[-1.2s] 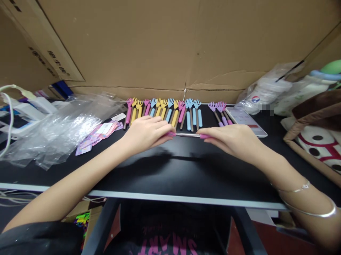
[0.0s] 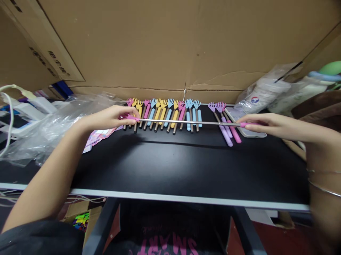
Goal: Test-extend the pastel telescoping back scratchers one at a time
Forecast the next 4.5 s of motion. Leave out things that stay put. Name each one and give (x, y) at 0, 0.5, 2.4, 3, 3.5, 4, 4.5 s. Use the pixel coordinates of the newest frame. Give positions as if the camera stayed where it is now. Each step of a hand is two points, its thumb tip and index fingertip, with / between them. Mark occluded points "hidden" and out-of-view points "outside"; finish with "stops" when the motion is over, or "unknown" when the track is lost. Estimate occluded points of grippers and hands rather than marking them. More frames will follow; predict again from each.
pink telescoping back scratcher: (192, 123) (190, 141) (189, 129) (190, 138) (190, 125) (190, 123) (192, 132)
left hand: (137, 122)/(136, 124) (172, 140)/(171, 139) (149, 128)/(149, 129) (173, 140)/(173, 137) (146, 125)/(145, 125) (129, 122)/(127, 125) (160, 132)/(159, 132)
right hand: (243, 127)/(233, 126) (201, 142)/(194, 140) (226, 135)/(222, 138) (199, 141)/(194, 138) (228, 129)/(223, 132) unknown

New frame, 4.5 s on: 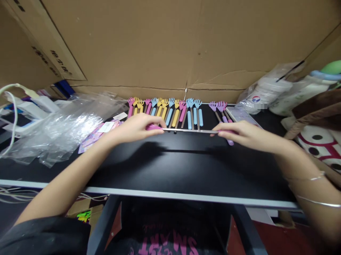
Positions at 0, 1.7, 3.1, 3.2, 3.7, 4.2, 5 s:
pink telescoping back scratcher: (193, 131) (193, 125) (195, 126) (195, 126) (196, 116) (197, 103) (199, 108)
left hand: (162, 131)/(161, 131) (151, 126)/(149, 127) (129, 128)/(129, 129) (128, 127)/(128, 128) (126, 118)/(129, 115) (118, 102)/(118, 93) (105, 96)/(101, 92)
right hand: (218, 135)/(213, 139) (237, 126)/(231, 128) (256, 131)/(248, 134) (259, 131)/(251, 132) (258, 116)/(259, 115) (284, 98)/(297, 92) (283, 107)/(299, 100)

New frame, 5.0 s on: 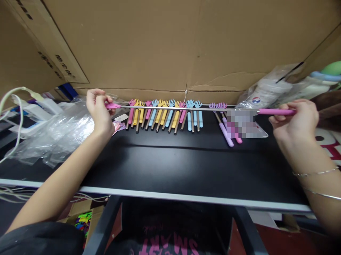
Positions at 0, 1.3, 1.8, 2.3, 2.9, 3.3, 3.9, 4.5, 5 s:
pink telescoping back scratcher: (198, 109) (197, 125) (195, 121) (194, 124) (193, 128) (193, 117) (199, 123) (196, 129) (197, 126)
left hand: (107, 98)/(103, 94) (165, 129)/(165, 119) (151, 123)/(151, 119) unknown
right hand: (283, 108)/(299, 101) (222, 124)/(221, 123) (232, 127)/(221, 126) unknown

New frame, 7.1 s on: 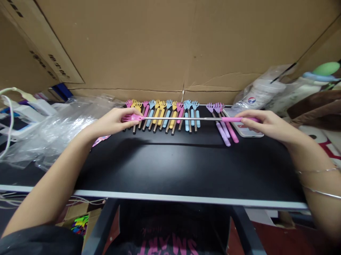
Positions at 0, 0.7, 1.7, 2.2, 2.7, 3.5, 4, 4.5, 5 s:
pink telescoping back scratcher: (191, 118) (189, 133) (187, 111) hidden (187, 134) (215, 105) (223, 114) (214, 118) (210, 124)
left hand: (141, 122)/(141, 121) (165, 134)/(165, 129) (134, 109)/(129, 98) (166, 131)/(163, 125) (163, 131)/(165, 124) (162, 140)/(162, 136) (159, 137)/(161, 139) stops

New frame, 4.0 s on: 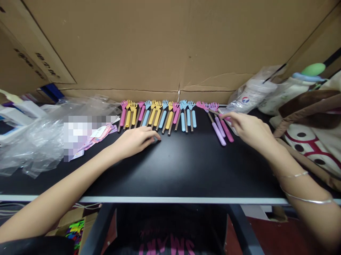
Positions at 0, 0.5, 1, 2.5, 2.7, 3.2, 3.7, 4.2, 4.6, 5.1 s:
pink telescoping back scratcher: (217, 115) (209, 119) (206, 122) stops
blue-clawed metal back scratcher: (191, 117) (191, 117) (191, 117) (201, 110) (185, 112) (169, 146) (167, 132) stops
light blue handle sleeve: (194, 119) (194, 119) (194, 119) (206, 112) (197, 114) (177, 146) (214, 128) (210, 132) stops
left hand: (155, 138)/(157, 140) (154, 139)/(157, 140) (154, 140)/(157, 140) (152, 137)/(156, 138) (154, 131)/(158, 133) (165, 148)/(166, 144) (150, 133)/(151, 131) (148, 131)/(149, 129) stops
right hand: (232, 120)/(223, 117) (214, 129)/(211, 123) (202, 117)/(201, 116) (199, 108)/(197, 102) (193, 117)/(191, 112) (181, 147)/(177, 147) (207, 132)/(205, 127) (203, 134)/(200, 130) (203, 136)/(199, 131) (202, 136)/(198, 133)

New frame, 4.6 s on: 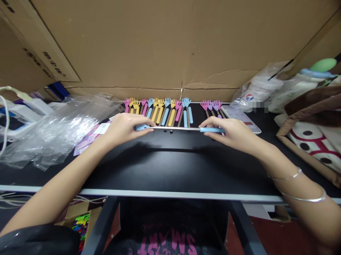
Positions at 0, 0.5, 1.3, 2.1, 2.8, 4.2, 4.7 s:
blue-clawed metal back scratcher: (170, 128) (170, 128) (170, 129) (170, 130) (166, 122) (170, 130) (167, 127)
light blue handle sleeve: (213, 130) (212, 130) (212, 131) (211, 131) (205, 123) (202, 130) (200, 130)
left hand: (152, 128)/(152, 127) (152, 127)/(152, 127) (153, 129)/(156, 127) (155, 132)/(156, 130) (148, 123)/(148, 121) (154, 131)/(153, 131) (151, 126)/(151, 125)
right hand: (205, 133)/(201, 129) (204, 133)/(201, 131) (202, 132)/(199, 132) (206, 133)/(203, 129) (213, 124)/(214, 126) (206, 131)/(210, 130) (207, 130)/(209, 131)

